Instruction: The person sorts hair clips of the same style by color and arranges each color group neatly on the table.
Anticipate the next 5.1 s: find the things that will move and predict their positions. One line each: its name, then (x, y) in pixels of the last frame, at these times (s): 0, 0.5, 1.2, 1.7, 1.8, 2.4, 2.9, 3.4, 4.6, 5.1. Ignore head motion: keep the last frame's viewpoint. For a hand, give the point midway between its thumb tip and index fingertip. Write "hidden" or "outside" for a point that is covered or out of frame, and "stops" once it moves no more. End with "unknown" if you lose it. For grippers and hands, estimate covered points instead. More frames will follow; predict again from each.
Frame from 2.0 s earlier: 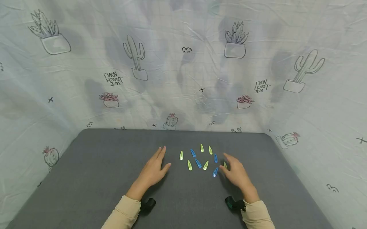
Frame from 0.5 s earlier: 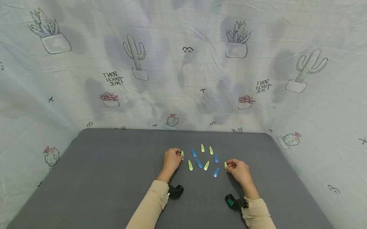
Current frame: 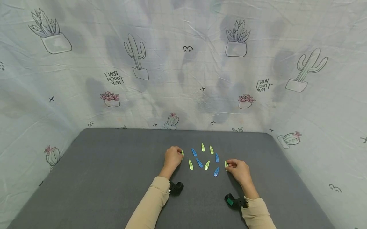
green snap hair clip: (183, 155) (181, 155) (168, 156) (159, 156) stops
green snap hair clip: (227, 166) (226, 167) (226, 167) (226, 167) (226, 167) (226, 166) (227, 164) (222, 162) (172, 159) (165, 156)
left hand: (181, 154) (179, 155) (165, 155) (157, 156) stops
right hand: (225, 166) (226, 167) (226, 167) (226, 167) (226, 167) (226, 165) (227, 163) (221, 161) (171, 157) (163, 155)

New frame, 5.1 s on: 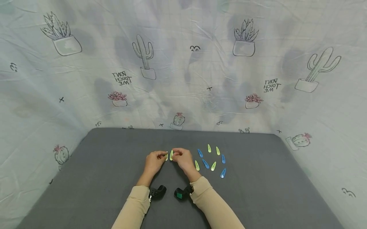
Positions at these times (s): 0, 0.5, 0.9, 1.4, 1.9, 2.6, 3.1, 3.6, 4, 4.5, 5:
right hand: (170, 155) (168, 155) (168, 155) (167, 155) (169, 156) (185, 157) (195, 162) (195, 165) (194, 165) (192, 163) (192, 162)

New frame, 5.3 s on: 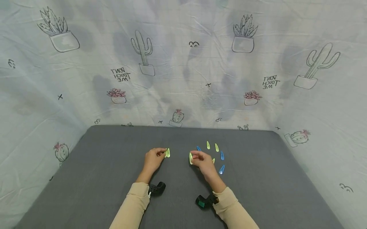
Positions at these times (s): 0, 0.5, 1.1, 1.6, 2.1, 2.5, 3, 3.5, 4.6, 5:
green snap hair clip: (191, 158) (183, 156) (175, 154) (172, 152) stops
right hand: (189, 158) (181, 155) (172, 153) (170, 151) (169, 152) (169, 152) (169, 152) (170, 153) (194, 156) (206, 158)

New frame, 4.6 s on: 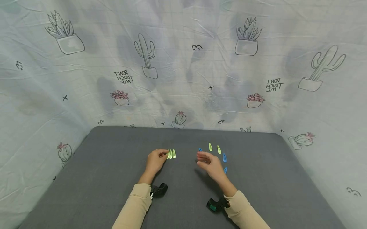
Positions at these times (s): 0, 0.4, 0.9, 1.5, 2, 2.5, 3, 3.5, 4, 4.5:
green snap hair clip: (214, 166) (214, 166) (214, 166) (215, 164) (215, 163) (215, 161) (212, 159) (207, 159) (195, 159) (182, 157)
right hand: (196, 158) (209, 161) (215, 163) (214, 163) (214, 163) (214, 161) (211, 158) (206, 157) (194, 157) (181, 156)

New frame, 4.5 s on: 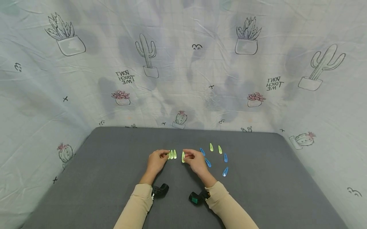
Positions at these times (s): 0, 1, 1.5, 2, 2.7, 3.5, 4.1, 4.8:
right hand: (182, 156) (176, 152) (176, 153) (177, 153) (178, 151) (203, 146) (219, 145) (220, 148)

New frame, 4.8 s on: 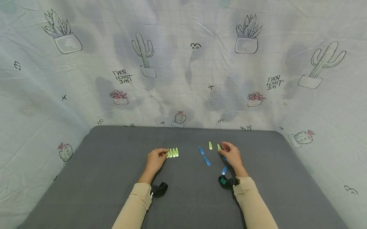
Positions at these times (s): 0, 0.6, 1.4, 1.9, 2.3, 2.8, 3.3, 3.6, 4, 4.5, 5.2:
green snap hair clip: (219, 148) (219, 146) (221, 146) (223, 145) (223, 147) (219, 147) (207, 149) (198, 150) (190, 152) (182, 153) (180, 152)
right hand: (219, 147) (219, 147) (221, 145) (222, 144) (222, 145) (217, 146) (206, 148) (197, 149) (188, 152) (180, 151) (178, 151)

